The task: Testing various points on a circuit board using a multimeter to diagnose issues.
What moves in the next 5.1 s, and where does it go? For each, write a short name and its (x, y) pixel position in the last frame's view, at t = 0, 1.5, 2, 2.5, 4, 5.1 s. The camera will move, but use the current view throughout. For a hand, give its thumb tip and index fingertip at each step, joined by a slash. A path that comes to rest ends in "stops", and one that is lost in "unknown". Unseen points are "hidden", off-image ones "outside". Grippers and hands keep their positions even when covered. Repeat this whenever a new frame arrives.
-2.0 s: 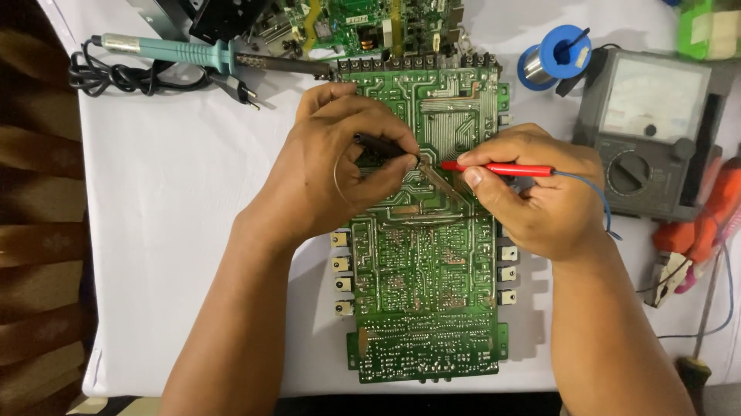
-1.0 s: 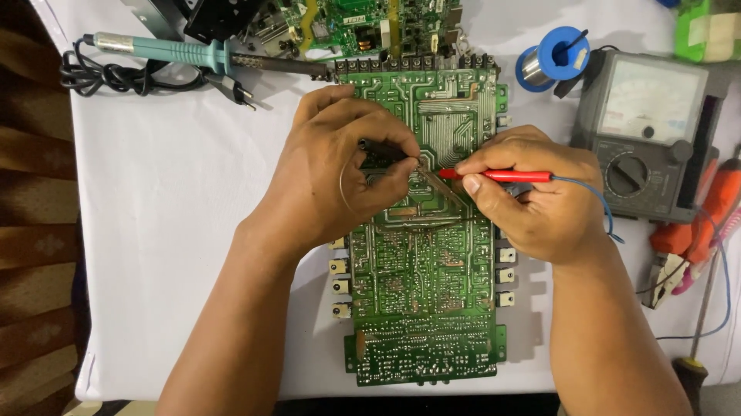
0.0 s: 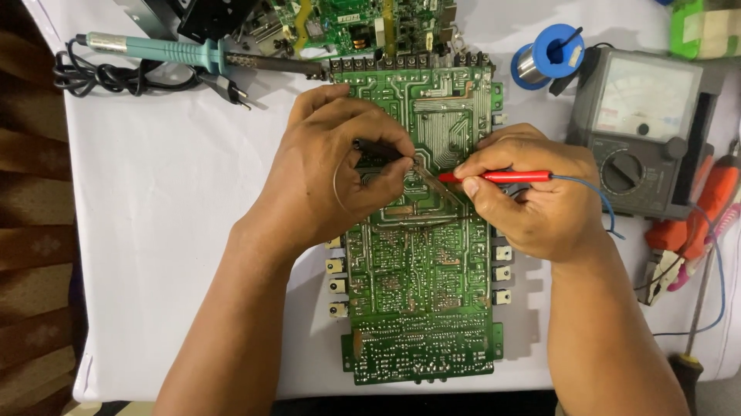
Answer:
red multimeter probe: (496, 177) (501, 179) (509, 184) (510, 191) (492, 195) (491, 193)
right hand: (465, 175)/(461, 174) (469, 177)/(465, 183) (477, 184)/(476, 190) (480, 194)/(474, 202) (458, 201)/(454, 203) (457, 201)/(456, 204)

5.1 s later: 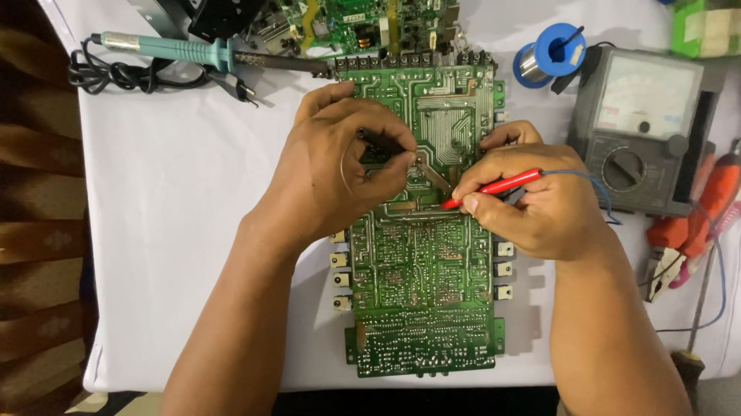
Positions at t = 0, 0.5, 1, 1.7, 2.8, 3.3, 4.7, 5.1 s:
black multimeter probe: (382, 142) (384, 143) (384, 141) (385, 142) (385, 141) (384, 143) (368, 134) (362, 130)
left hand: (408, 160)/(406, 149) (406, 159)/(405, 154) (405, 158)/(406, 154) (406, 159)/(404, 154) (409, 161)/(407, 150) (407, 159)/(406, 157) (396, 151)/(396, 145) (385, 149)/(387, 145)
right hand: (460, 197)/(458, 199) (467, 195)/(461, 199) (458, 194)/(457, 199) (455, 196)/(454, 195) (452, 191)/(449, 186) (455, 192)/(452, 189) stops

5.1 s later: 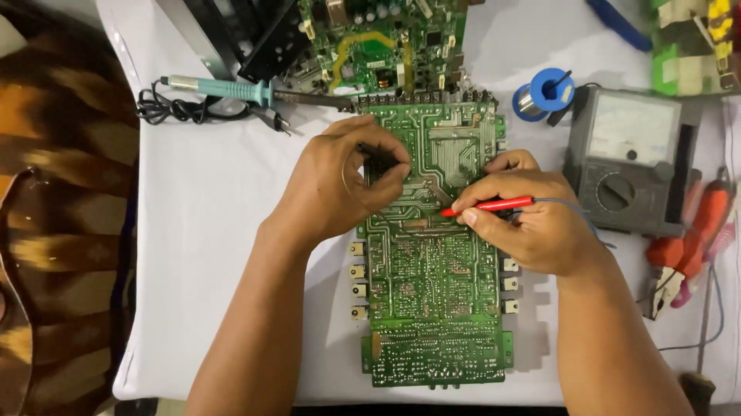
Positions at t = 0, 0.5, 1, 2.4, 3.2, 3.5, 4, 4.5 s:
red multimeter probe: (489, 206) (490, 205) (501, 194) stops
black multimeter probe: (380, 155) (383, 158) (385, 161) (399, 170) stops
left hand: (399, 171)/(401, 167) (408, 172)/(405, 168) (413, 175)/(409, 172) (422, 185)/(421, 179) stops
right hand: (462, 214)/(458, 210) (463, 210)/(458, 207) (478, 192)/(472, 195) (473, 190)/(468, 187) stops

